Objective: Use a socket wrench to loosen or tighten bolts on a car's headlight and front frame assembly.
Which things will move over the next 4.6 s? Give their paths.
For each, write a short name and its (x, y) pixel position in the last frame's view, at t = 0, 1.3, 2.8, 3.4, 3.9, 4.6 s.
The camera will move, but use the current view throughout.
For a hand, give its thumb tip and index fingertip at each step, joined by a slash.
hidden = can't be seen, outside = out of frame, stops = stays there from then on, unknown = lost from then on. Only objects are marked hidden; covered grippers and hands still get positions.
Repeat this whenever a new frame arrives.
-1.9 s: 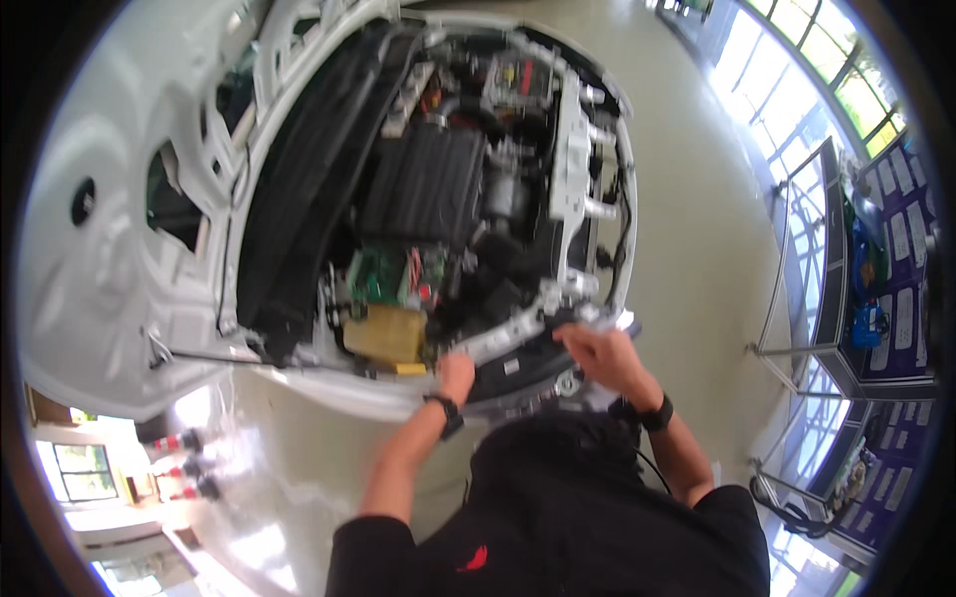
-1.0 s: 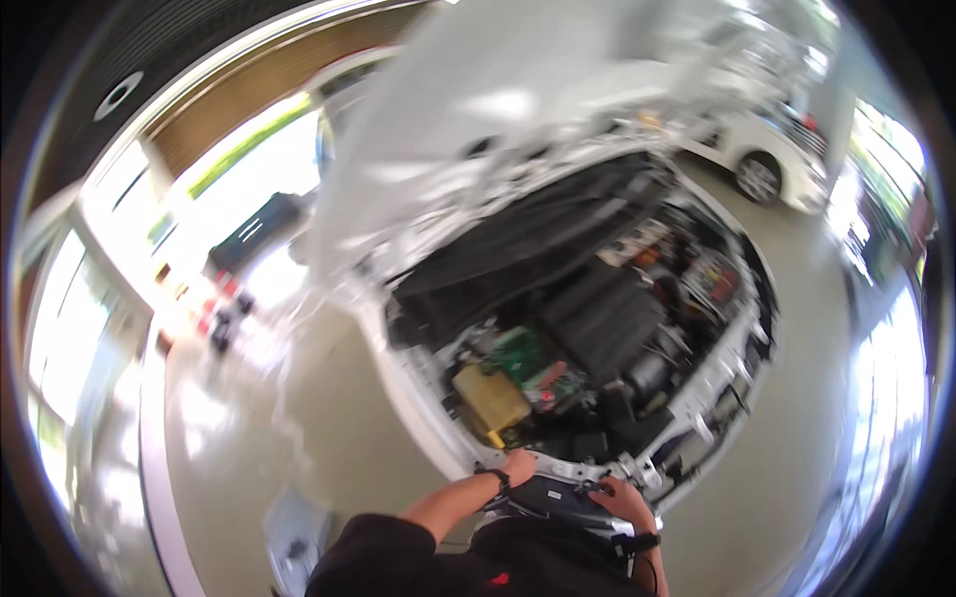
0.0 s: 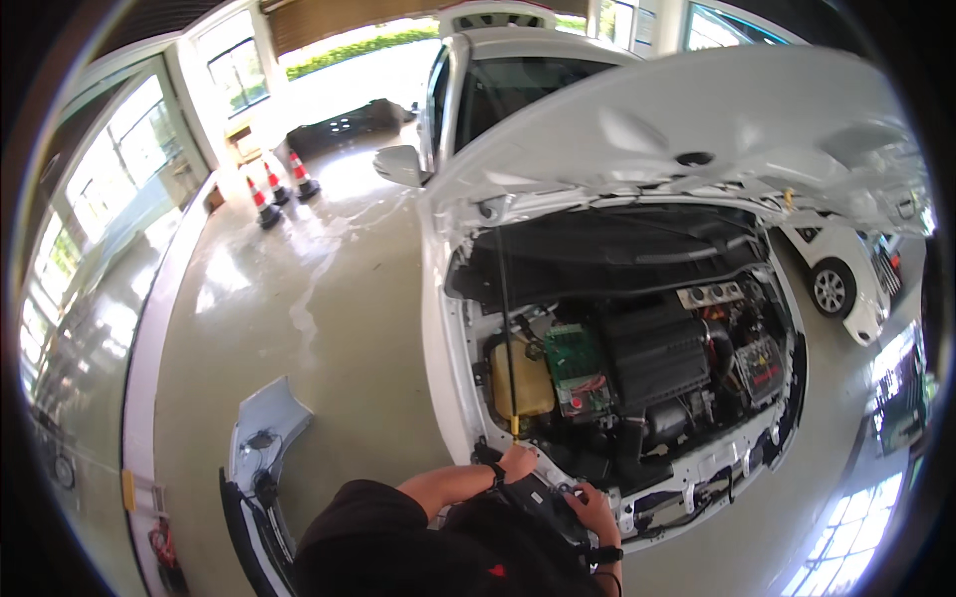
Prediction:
ratchet socket wrench with black handle: (580, 496) (541, 595) (529, 588) hidden hidden outside
left hand: (527, 456)/(527, 451) (515, 434)/(515, 427) (518, 436)/(513, 424) (487, 476)/(492, 464) (499, 472)/(498, 473) (490, 464)/(494, 465)
right hand: (569, 491)/(578, 483) (546, 573)/(555, 577) outside outside outside outside

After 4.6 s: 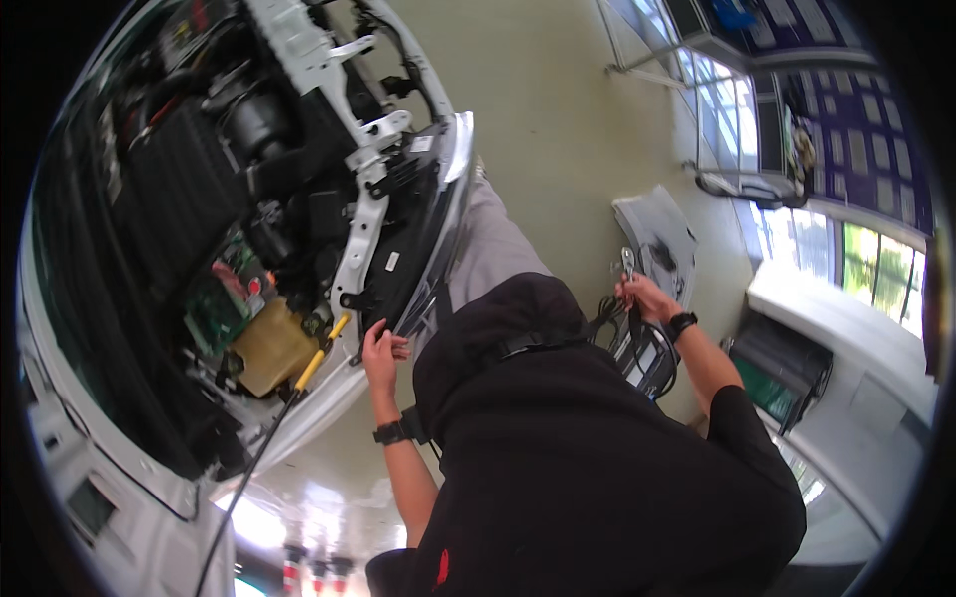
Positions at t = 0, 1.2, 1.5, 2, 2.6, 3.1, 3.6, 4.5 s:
ratchet socket wrench with black handle: (629, 284) (400, 260) (343, 280) (352, 290) (344, 294) (348, 302) stops
left hand: (389, 335)/(388, 324) (373, 339)/(373, 330) (362, 340)/(366, 329) (364, 329)/(364, 313) (355, 298)/(346, 293) (351, 298)/(341, 296) (354, 294)/(343, 296) (357, 293)/(346, 291)
right hand: (622, 281)/(624, 272) (393, 272)/(425, 251) (336, 291)/(368, 265) (345, 306)/(371, 279) (351, 300)/(339, 277) (350, 304)/(340, 287) (355, 307)/(329, 288) (358, 291)/(323, 298)

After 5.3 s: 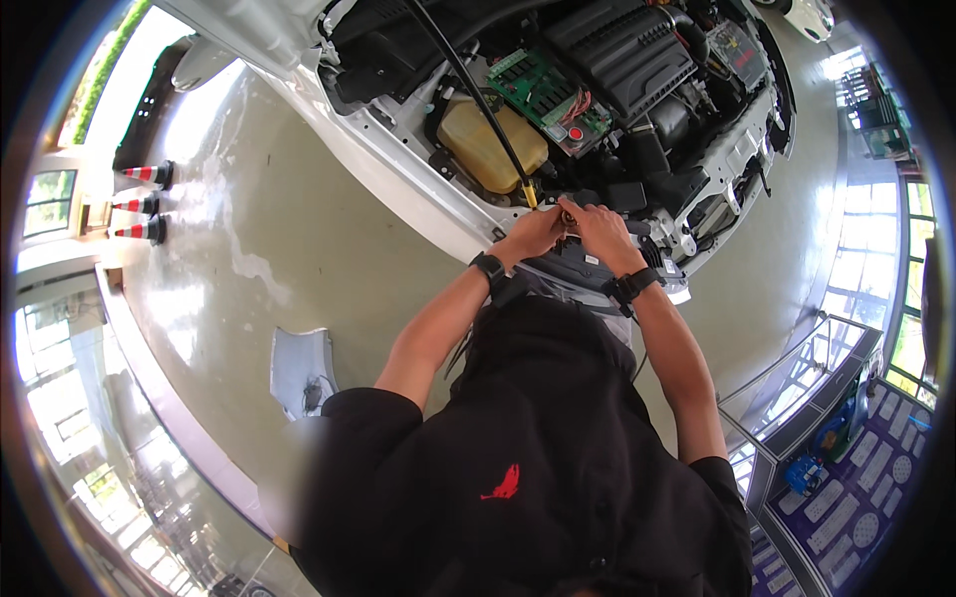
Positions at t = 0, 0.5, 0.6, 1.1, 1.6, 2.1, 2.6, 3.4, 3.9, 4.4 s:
ratchet socket wrench with black handle: (571, 222) (569, 220) (568, 218) (562, 220) (559, 223) (565, 226) (573, 254) (606, 238) (598, 239) (589, 234)
left hand: (566, 225)/(567, 214) (567, 223)/(559, 212) (569, 223)/(557, 213) (560, 226)/(556, 211) (564, 231)/(557, 212) (562, 226)/(556, 211) (558, 224)/(555, 210) (554, 226)/(550, 222) stops
right hand: (573, 225)/(571, 191) (570, 223)/(583, 209) (570, 223)/(584, 206) (561, 226)/(577, 205) (561, 229)/(573, 207) (564, 228)/(576, 210) (559, 228)/(572, 212) (587, 221)/(600, 213) (580, 227)/(593, 218) (572, 225)/(585, 213)

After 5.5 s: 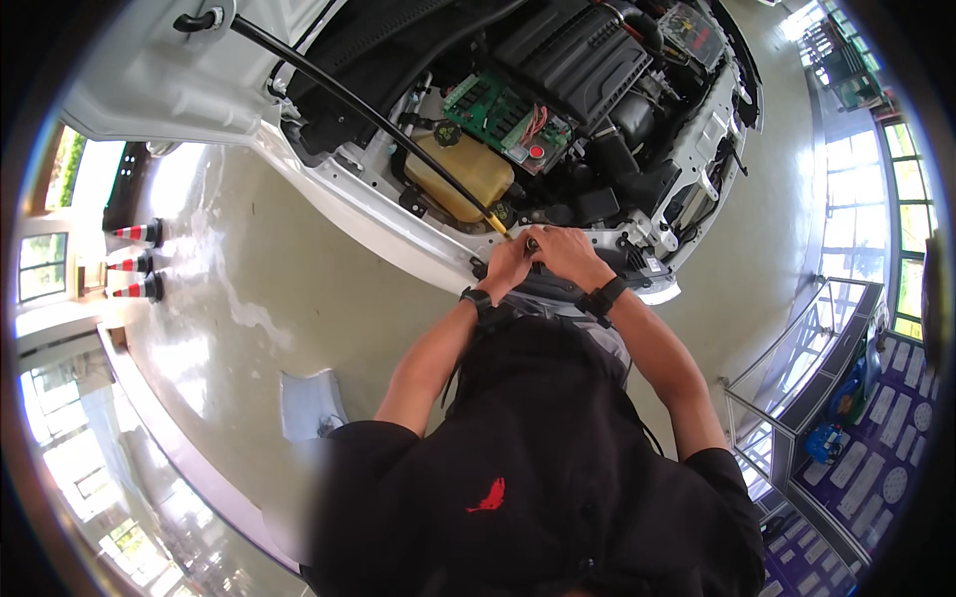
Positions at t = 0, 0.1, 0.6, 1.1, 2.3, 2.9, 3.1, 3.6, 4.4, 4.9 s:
right hand: (533, 253)/(539, 229) (532, 247)/(540, 222) (535, 244)/(536, 227) (526, 247)/(542, 228) (532, 246)/(538, 216) (532, 249)/(533, 218) (530, 252)/(535, 231) (532, 245)/(538, 214) (524, 238)/(527, 212) (528, 233)/(535, 214)

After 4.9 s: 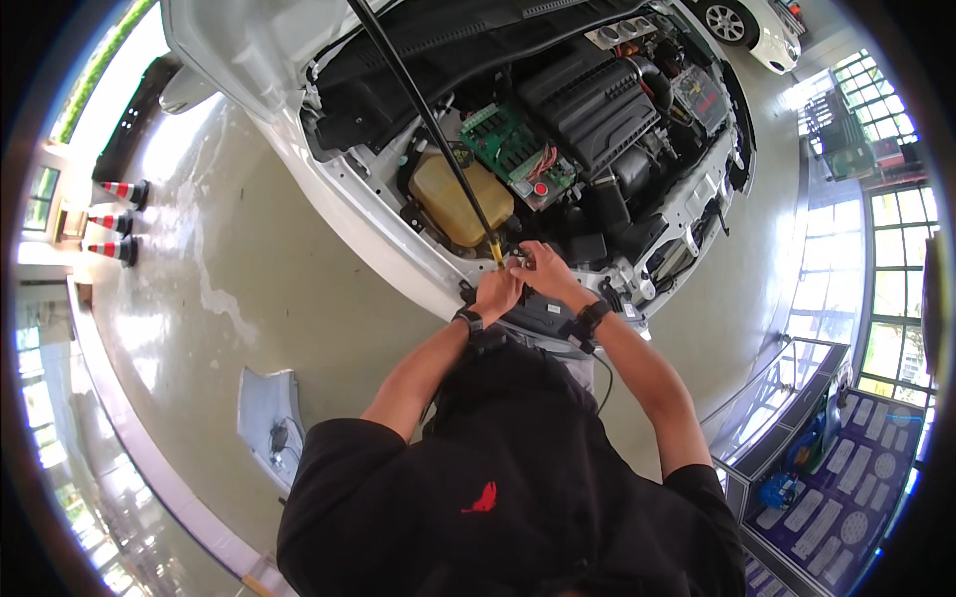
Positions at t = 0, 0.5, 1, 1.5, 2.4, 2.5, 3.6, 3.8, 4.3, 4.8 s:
ratchet socket wrench with black handle: (529, 264) (539, 293) (538, 283) (527, 270) (545, 260) (552, 257) (598, 328) (597, 333) (591, 346) (615, 334)
left hand: (522, 271)/(517, 263) (518, 271)/(511, 260) (520, 273)/(517, 261) (519, 273)/(518, 258) (520, 272)/(518, 262) (521, 272)/(519, 264) (551, 281)/(554, 273) (558, 292)/(560, 290) (542, 320)/(540, 323) (529, 285)/(523, 282)
right hand: (521, 262)/(529, 244) (516, 272)/(533, 269) (516, 279)/(528, 266) (517, 277)/(526, 257) (533, 255)/(546, 247) (541, 251)/(554, 244) (614, 289)/(608, 307) (613, 292)/(608, 316) (592, 311)/(594, 326) (626, 320)/(620, 330)

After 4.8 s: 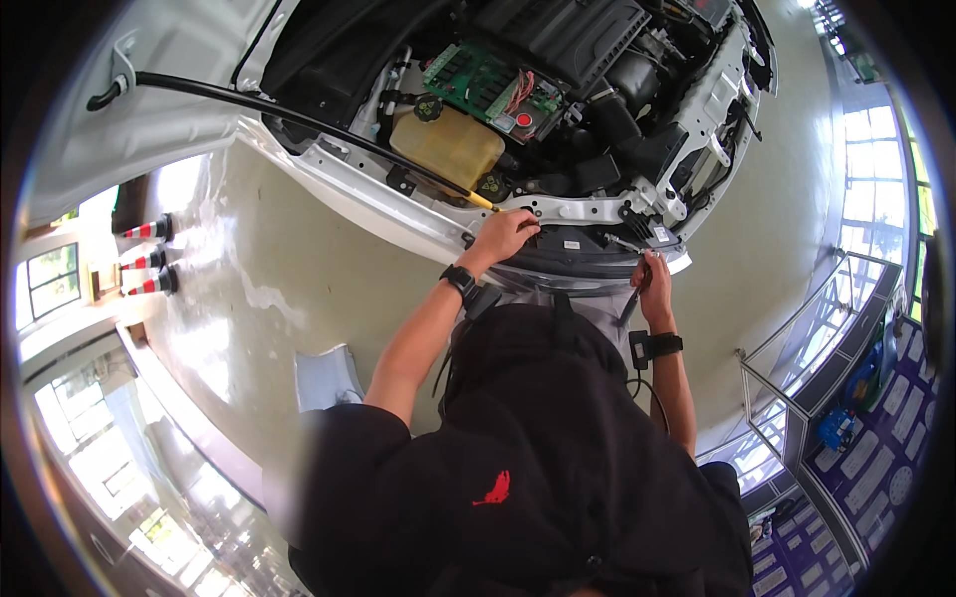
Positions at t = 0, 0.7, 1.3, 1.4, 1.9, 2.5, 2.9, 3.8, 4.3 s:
ratchet socket wrench with black handle: (642, 269) (587, 290) (592, 296) (593, 295) (591, 287) (581, 277) (579, 281) (589, 295) hidden
small metal bolt: (524, 213) (524, 213) hidden hidden hidden (583, 252) (578, 259) (610, 302) (625, 323)
left hand: (539, 228)/(534, 224) (572, 271)/(570, 264) (544, 218)/(544, 211) (543, 217)/(543, 210) (537, 214)/(542, 207) (580, 249)/(584, 244) (577, 257)/(581, 249) (581, 269)/(584, 264) (612, 316)/(618, 319)
right hand: (652, 251)/(648, 264) (581, 268)/(581, 275) (596, 275)/(599, 282) (599, 275)/(602, 283) (597, 272)/(600, 277) (589, 259)/(588, 265) (584, 262)/(586, 269) (587, 281)/(588, 278) (625, 334)/(621, 332)

